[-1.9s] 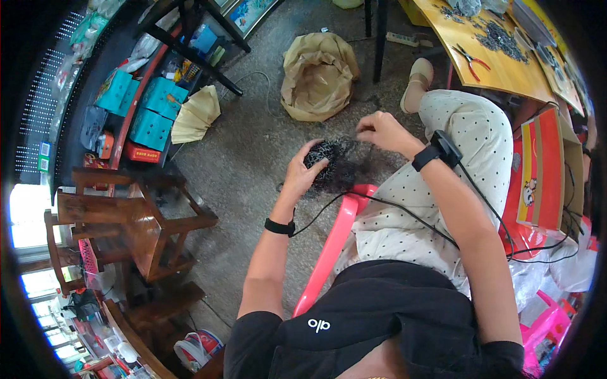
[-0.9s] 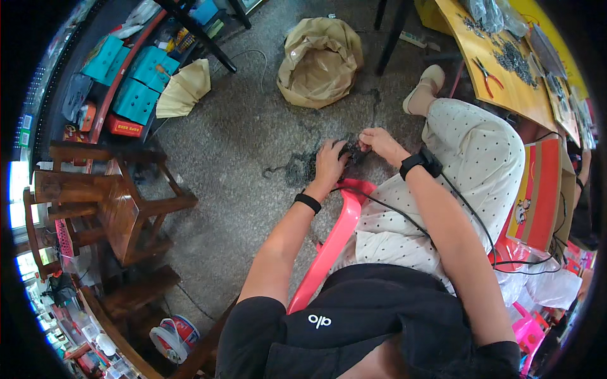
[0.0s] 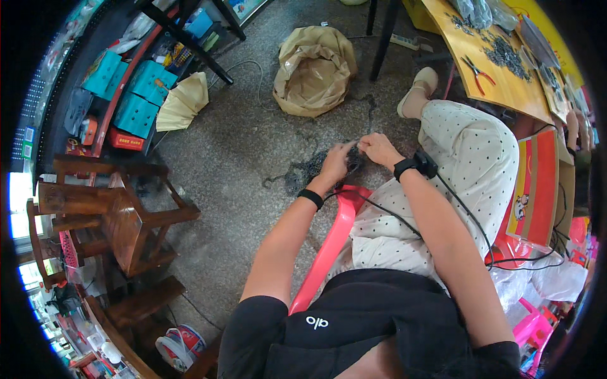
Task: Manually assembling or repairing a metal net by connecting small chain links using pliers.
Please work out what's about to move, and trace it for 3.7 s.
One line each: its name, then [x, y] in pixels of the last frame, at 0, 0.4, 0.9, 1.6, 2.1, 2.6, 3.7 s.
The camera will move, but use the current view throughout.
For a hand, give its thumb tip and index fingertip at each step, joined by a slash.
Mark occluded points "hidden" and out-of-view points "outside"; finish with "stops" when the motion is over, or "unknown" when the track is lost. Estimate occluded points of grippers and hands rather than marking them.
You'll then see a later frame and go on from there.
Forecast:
tangled bundle of dark metal chain: [349, 161] [339, 166] [327, 164] [338, 161] [334, 169] [344, 168] [331, 165]
left hand: [347, 157]/[352, 144] [345, 158]/[343, 150] [324, 133]/[321, 129] [334, 134]/[325, 136] [333, 132]/[338, 138] [329, 160]/[330, 152] [307, 134]/[314, 142]
right hand: [359, 146]/[361, 149] [361, 133]/[363, 135] [354, 131]/[356, 128] [348, 158]/[342, 138] [341, 157]/[345, 154] [346, 146]/[348, 154] [357, 132]/[354, 127]

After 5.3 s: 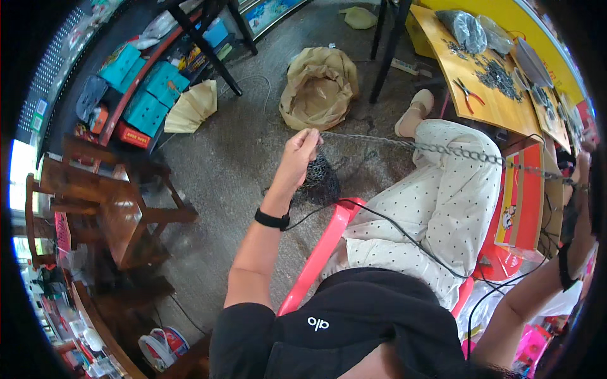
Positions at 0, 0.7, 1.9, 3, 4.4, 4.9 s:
tangled bundle of dark metal chain: [320, 178] [343, 175] [351, 168] [337, 160] [352, 163] [358, 154]
left hand: [316, 130]/[321, 141] [359, 139]/[362, 148] [357, 177]/[357, 155] [325, 161]/[323, 149] [302, 135]/[304, 134] [346, 161]/[342, 137]
right hand: [580, 166]/[580, 160] [366, 156]/[361, 134] [378, 142]/[382, 145] [459, 103]/[454, 119] [372, 159]/[378, 148] [372, 151]/[381, 143]

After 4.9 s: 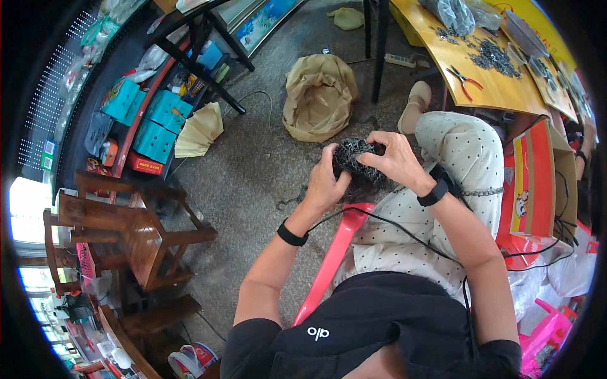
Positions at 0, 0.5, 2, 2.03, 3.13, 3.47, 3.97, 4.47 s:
tangled bundle of dark metal chain: [355, 163] [341, 159] [302, 140] [303, 140] [232, 162] [234, 172] [214, 189] [217, 185]
left hand: [344, 170]/[337, 148] [319, 152]/[314, 136] [258, 119]/[267, 99] [257, 116]/[267, 96] [171, 168]/[166, 153] [177, 177]/[174, 164] [141, 196]/[134, 185] [140, 190]/[130, 182]
right hand: [365, 158]/[374, 148] [370, 145]/[369, 134] [345, 166]/[344, 156] [341, 163]/[338, 151] [341, 21]/[327, 10] [311, 25]/[324, 22] [307, 104]/[300, 106] [304, 203]/[292, 172]

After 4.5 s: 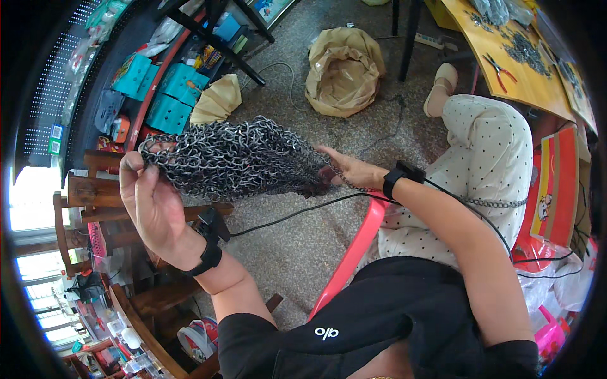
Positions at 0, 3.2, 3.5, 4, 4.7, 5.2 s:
tangled bundle of dark metal chain: [237, 161] [240, 122] [232, 154] [249, 149] [308, 162] [332, 156]
left hand: [151, 170]/[139, 161] [193, 97]/[192, 94] [191, 115]/[192, 112] [218, 121]/[217, 106] [291, 148]/[290, 129] [324, 151]/[323, 127]
right hand: [328, 181]/[317, 148] [513, 265]/[514, 262] unknown

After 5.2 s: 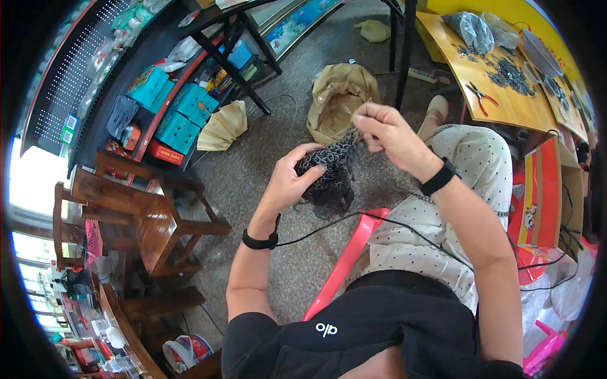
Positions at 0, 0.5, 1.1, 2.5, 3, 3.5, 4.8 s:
tangled bundle of dark metal chain: [328, 174] [334, 169] [334, 152] [350, 156] [337, 165] [309, 150] [354, 134]
left hand: [322, 170]/[322, 150] [325, 153]/[325, 145] [333, 124]/[332, 116] [349, 164]/[335, 147] [313, 126]/[301, 137] [253, 96]/[266, 114] [337, 151]/[318, 120]
right hand: [353, 123]/[351, 128] [356, 105]/[356, 94] [343, 162]/[349, 141] [364, 128]/[366, 125] [370, 140]/[374, 136] [403, 70]/[400, 88] [357, 113]/[350, 113]

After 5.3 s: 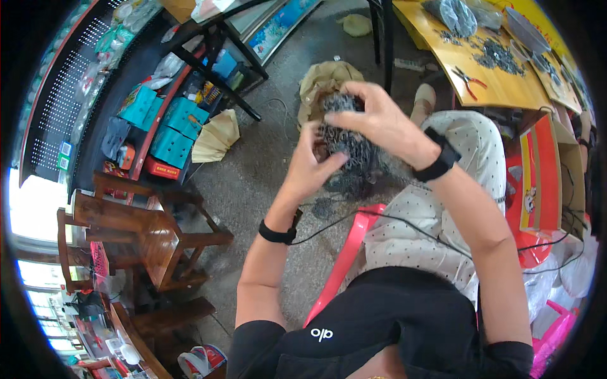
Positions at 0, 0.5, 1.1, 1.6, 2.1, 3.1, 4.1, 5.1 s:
tangled bundle of dark metal chain: [349, 144] [348, 133] [349, 138] [358, 124] [340, 124] [257, 124] [238, 148] [189, 146]
left hand: [338, 153]/[325, 130] [335, 117]/[320, 99] [329, 130]/[327, 116] [323, 130]/[297, 94] [282, 124]/[281, 106] [177, 85]/[191, 78] [159, 135]/[168, 125] [87, 130]/[100, 111]
right hand: [330, 118]/[336, 110] [346, 82]/[341, 58] [354, 93]/[348, 77] [380, 61]/[376, 44] [398, 65]/[397, 49] [384, 196]/[399, 189] unknown

